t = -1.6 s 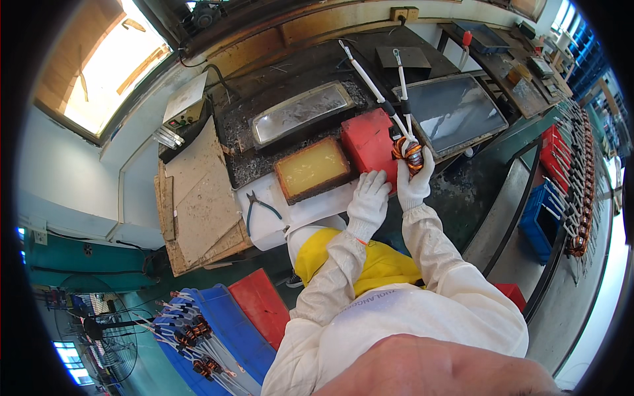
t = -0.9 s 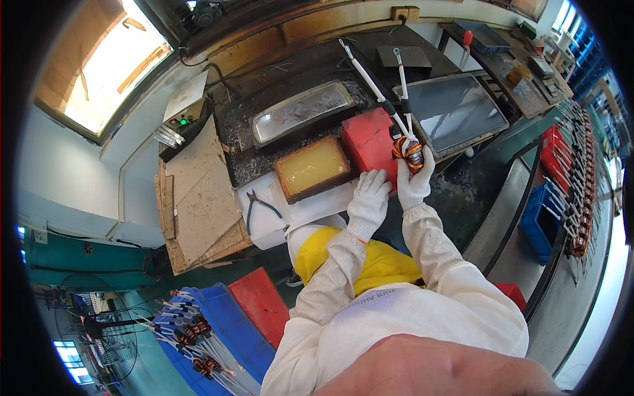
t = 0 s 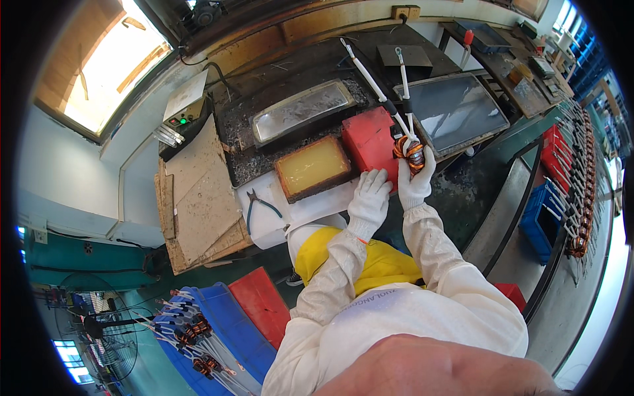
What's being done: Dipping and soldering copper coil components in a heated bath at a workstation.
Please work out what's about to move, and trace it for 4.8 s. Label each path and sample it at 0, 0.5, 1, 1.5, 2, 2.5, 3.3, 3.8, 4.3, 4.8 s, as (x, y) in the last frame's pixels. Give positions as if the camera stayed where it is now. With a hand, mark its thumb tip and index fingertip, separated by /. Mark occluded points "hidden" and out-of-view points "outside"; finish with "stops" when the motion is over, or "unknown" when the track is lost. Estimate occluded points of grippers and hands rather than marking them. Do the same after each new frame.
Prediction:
copper coil with white leads: (409, 150) (409, 151) (409, 151) (411, 149) (477, 166) (485, 175) (562, 247) (560, 285) (571, 258) (572, 256)
left hand: (386, 195)/(390, 184) (386, 195)/(390, 184) (386, 195)/(390, 184) (385, 194)/(389, 185) (384, 193)/(388, 185) (383, 193)/(387, 185) (379, 189)/(383, 181) (378, 189)/(382, 180) (373, 189)/(378, 181) (382, 186)/(386, 177)
right hand: (401, 161)/(425, 149) (402, 162)/(425, 149) (401, 161)/(425, 149) (408, 153)/(425, 139) (475, 171)/(485, 155) (486, 182)/(492, 166) (563, 254)/(570, 239) (562, 283)/(570, 280) (572, 260)/(578, 254) (566, 260)/(580, 264)

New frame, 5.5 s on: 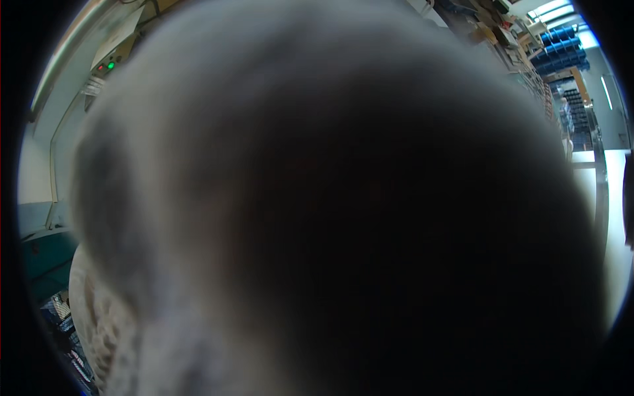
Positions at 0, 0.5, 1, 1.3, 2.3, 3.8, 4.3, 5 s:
copper coil with white leads: (144, 303) (144, 303) (144, 303) (144, 303) (144, 303) (149, 290) (154, 340) (200, 285)
left hand: (401, 238)/(387, 217) (279, 289)/(270, 263) (197, 303)/(183, 282) (182, 321)/(163, 318) (186, 320)/(194, 317) (158, 293)/(164, 296) (150, 346)/(160, 356) (171, 283)/(175, 295)
right hand: (495, 207)/(502, 206) (370, 166)/(370, 161) (243, 218)/(235, 228) (229, 209)/(222, 219) (226, 223)/(222, 232) (228, 236)/(221, 243) (235, 227)/(222, 226) (327, 133)/(316, 134)

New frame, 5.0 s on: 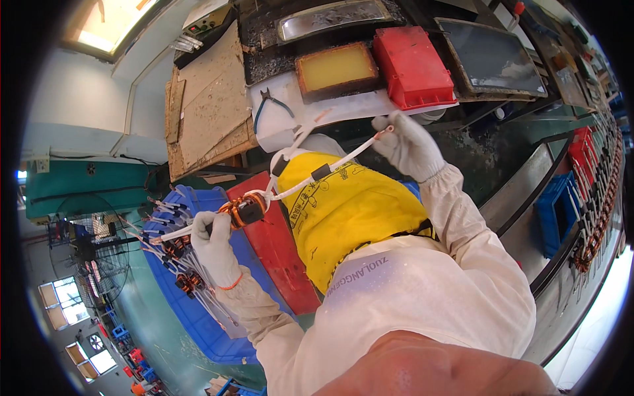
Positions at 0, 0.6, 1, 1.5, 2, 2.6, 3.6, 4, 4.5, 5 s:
copper coil with white leads: (246, 209) (303, 194) (332, 179) (311, 173) (310, 179) (311, 180) (308, 178) (381, 110) (420, 58) (410, 50)
left hand: (221, 213)/(220, 224) (283, 189)/(279, 197) (325, 168)/(317, 176) (292, 188)/(293, 182) (276, 181)/(281, 185) (259, 177)/(267, 180) (217, 204)/(242, 196) (261, 173)/(280, 168) (398, 102)/(390, 78) (406, 84)/(389, 54)
right hand: (400, 115)/(390, 115) (341, 192)/(340, 175) (356, 193)/(337, 154) (323, 182)/(318, 155) (326, 187)/(317, 163) (326, 188)/(318, 165) (327, 185)/(314, 163) (392, 125)/(384, 96) (426, 73)/(423, 47) (417, 65)/(411, 41)

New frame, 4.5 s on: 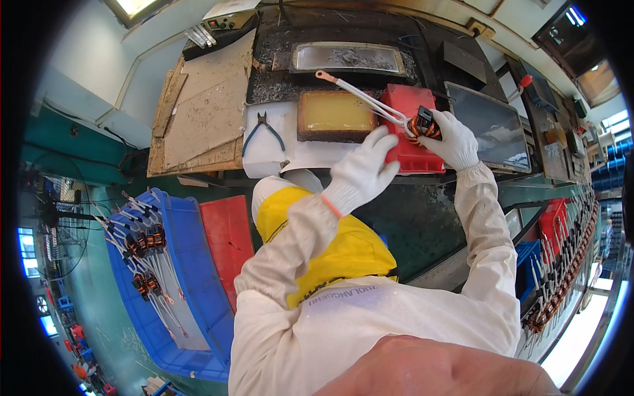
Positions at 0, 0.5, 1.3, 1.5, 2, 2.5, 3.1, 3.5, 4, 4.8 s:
copper coil with white leads: (423, 125) (416, 115) (407, 115) (405, 115) (403, 115) (406, 115) (411, 110) (405, 95) stops
left hand: (391, 165)/(390, 139) (401, 144)/(393, 111) (402, 146)/(386, 113) (402, 146)/(385, 113) (402, 146)/(385, 113) (402, 146)/(386, 113) (342, 180)/(358, 175) (330, 185)/(351, 184) stops
right hand: (424, 140)/(429, 114) (417, 130)/(419, 105) (413, 127)/(411, 103) (411, 127)/(410, 103) (409, 125)/(410, 105) (412, 127)/(411, 104) (409, 115)/(406, 78) (401, 95)/(398, 64) (403, 94)/(398, 63) (399, 92)/(393, 62)

